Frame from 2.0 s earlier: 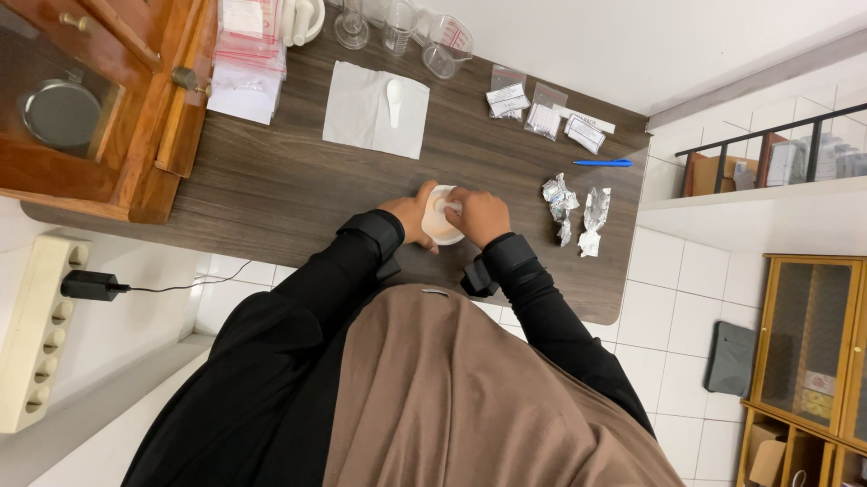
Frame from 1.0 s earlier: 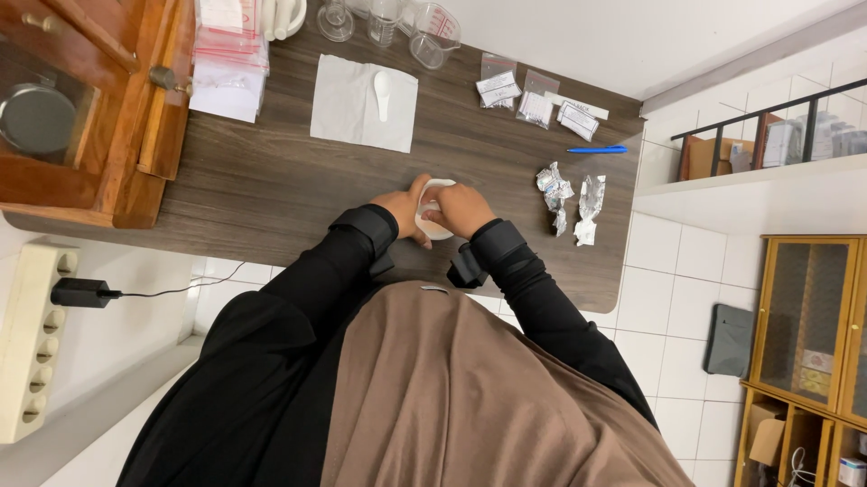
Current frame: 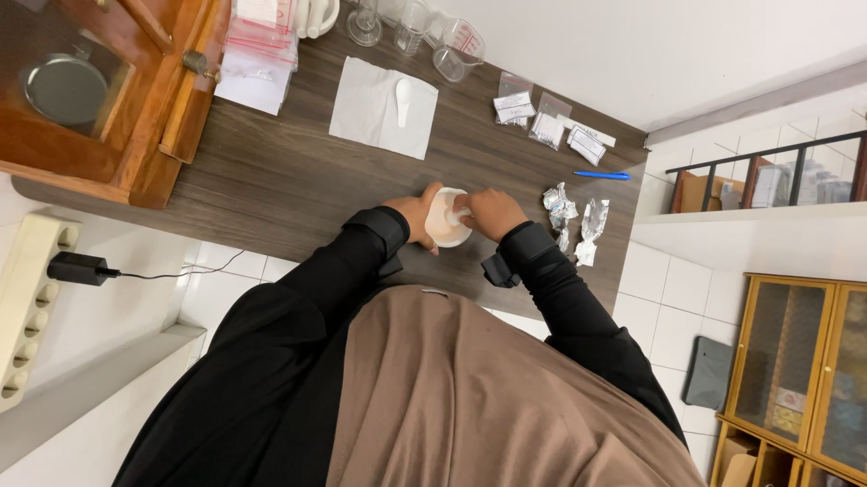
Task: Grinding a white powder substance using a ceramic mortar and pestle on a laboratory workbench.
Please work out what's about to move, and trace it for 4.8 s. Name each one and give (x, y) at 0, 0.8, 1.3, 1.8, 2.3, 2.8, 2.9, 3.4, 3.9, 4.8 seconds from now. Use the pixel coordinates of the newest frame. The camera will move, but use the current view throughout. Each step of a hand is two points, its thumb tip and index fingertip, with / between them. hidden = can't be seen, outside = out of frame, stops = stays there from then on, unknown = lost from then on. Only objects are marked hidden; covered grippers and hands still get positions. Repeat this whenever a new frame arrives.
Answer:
small white ceramic pestle: (459, 214) (451, 207) (443, 213) (447, 227) (460, 213) (446, 213) (441, 220) (445, 224) stops
right hand: (462, 220)/(462, 208) (448, 214)/(447, 200) (442, 221)/(438, 209) (445, 234)/(441, 222) (460, 219)/(459, 208) (445, 220)/(444, 206) (440, 227)/(440, 215) (442, 231)/(442, 218) stops

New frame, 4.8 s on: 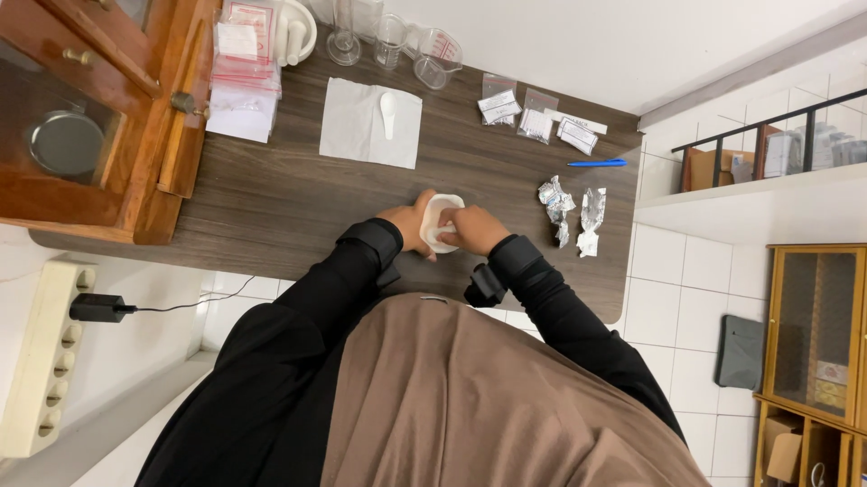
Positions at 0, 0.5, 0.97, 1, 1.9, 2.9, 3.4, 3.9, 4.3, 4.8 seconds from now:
small white ceramic pestle: (446, 230) (447, 230) (450, 228) (454, 223) (446, 232) (450, 226) (445, 233) (441, 229) (436, 215) (456, 216)
right hand: (443, 235)/(443, 224) (443, 234)/(446, 225) (447, 230)/(451, 220) (452, 228)/(456, 219) (448, 237)/(448, 227) (449, 229)/(454, 222) (444, 240)/(447, 228) (439, 235)/(441, 224) (433, 221)/(439, 211) (455, 222)/(463, 214)

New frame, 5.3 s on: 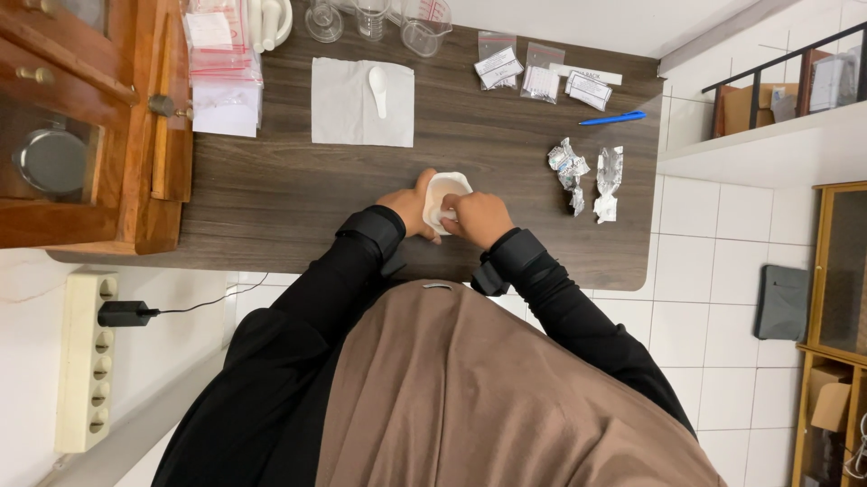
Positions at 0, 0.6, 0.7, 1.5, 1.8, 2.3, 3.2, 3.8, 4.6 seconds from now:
small white ceramic pestle: (447, 215) (438, 205) (443, 210) (455, 201) (440, 197) (445, 213) (437, 202) (443, 213) (452, 218)
right hand: (444, 222)/(449, 210) (437, 211)/(439, 200) (441, 217)/(443, 205) (451, 209)/(458, 198) (436, 204)/(441, 192) (444, 218)/(446, 208) (436, 210)/(436, 196) (440, 220)/(442, 209) (449, 227)/(454, 213)

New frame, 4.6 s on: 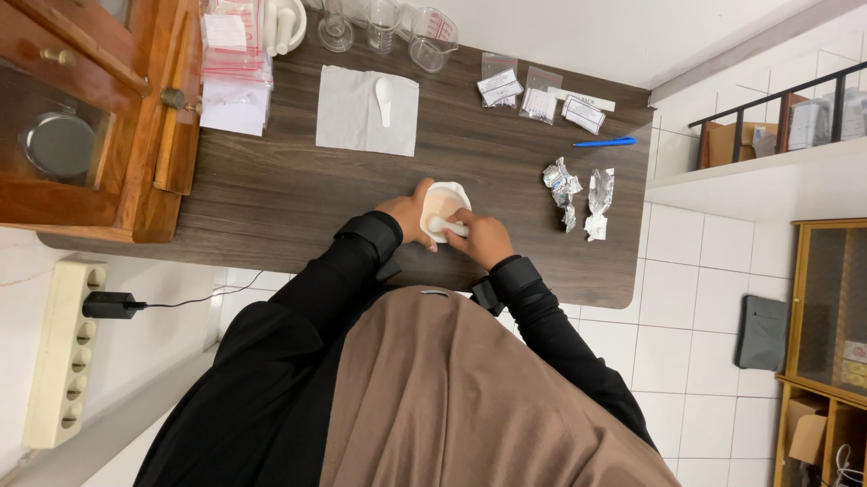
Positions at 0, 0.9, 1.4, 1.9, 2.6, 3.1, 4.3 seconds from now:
small white ceramic pestle: (450, 226) (450, 225) (458, 209) (434, 216) (436, 209) (442, 200) (449, 215)
right hand: (447, 235)/(452, 221) (447, 235)/(452, 221) (457, 218)/(464, 207) (432, 222)/(435, 211) (434, 218)/(433, 206) (442, 208)/(441, 196) (440, 221)/(450, 214)

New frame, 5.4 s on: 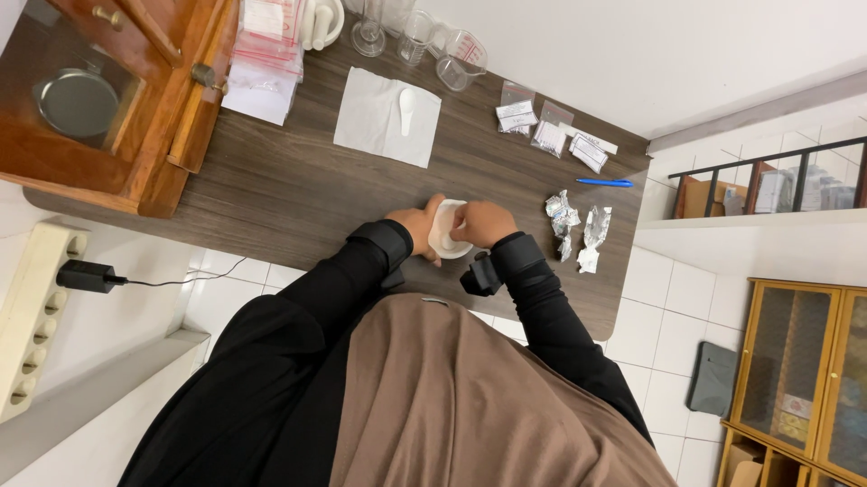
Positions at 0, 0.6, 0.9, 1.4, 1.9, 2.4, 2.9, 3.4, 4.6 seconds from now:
left hand: (442, 262)/(438, 199) (440, 267)/(441, 195) (438, 266)/(454, 195) (441, 268)/(455, 199) (443, 269)/(457, 199) (444, 269)/(459, 200) (433, 266)/(449, 197) (436, 266)/(447, 202) (436, 265)/(441, 201)

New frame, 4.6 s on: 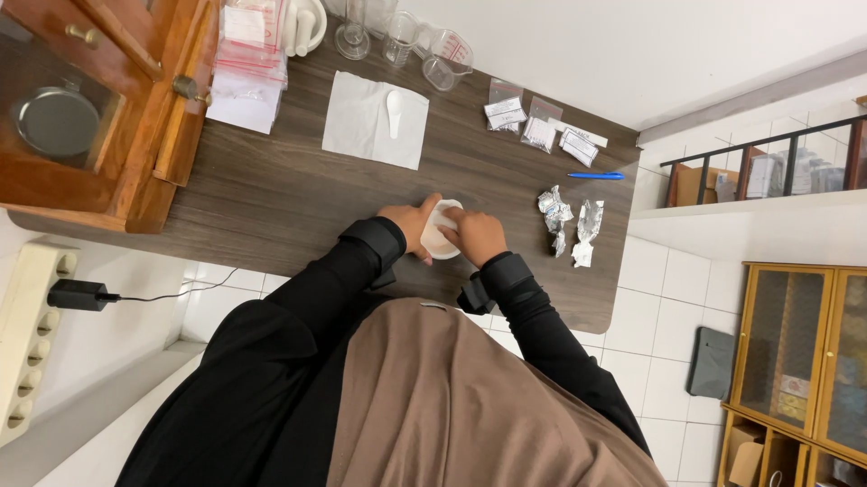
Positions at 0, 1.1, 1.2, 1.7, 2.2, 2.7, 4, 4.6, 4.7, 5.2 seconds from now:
right hand: (445, 230)/(447, 213) (447, 222)/(451, 213) (453, 225)/(458, 217) (444, 235)/(448, 226) (450, 230)/(459, 227) (435, 224)/(438, 217) (439, 216)/(445, 207) (433, 234)/(433, 225) (434, 237)/(435, 228) (448, 222)/(446, 216)

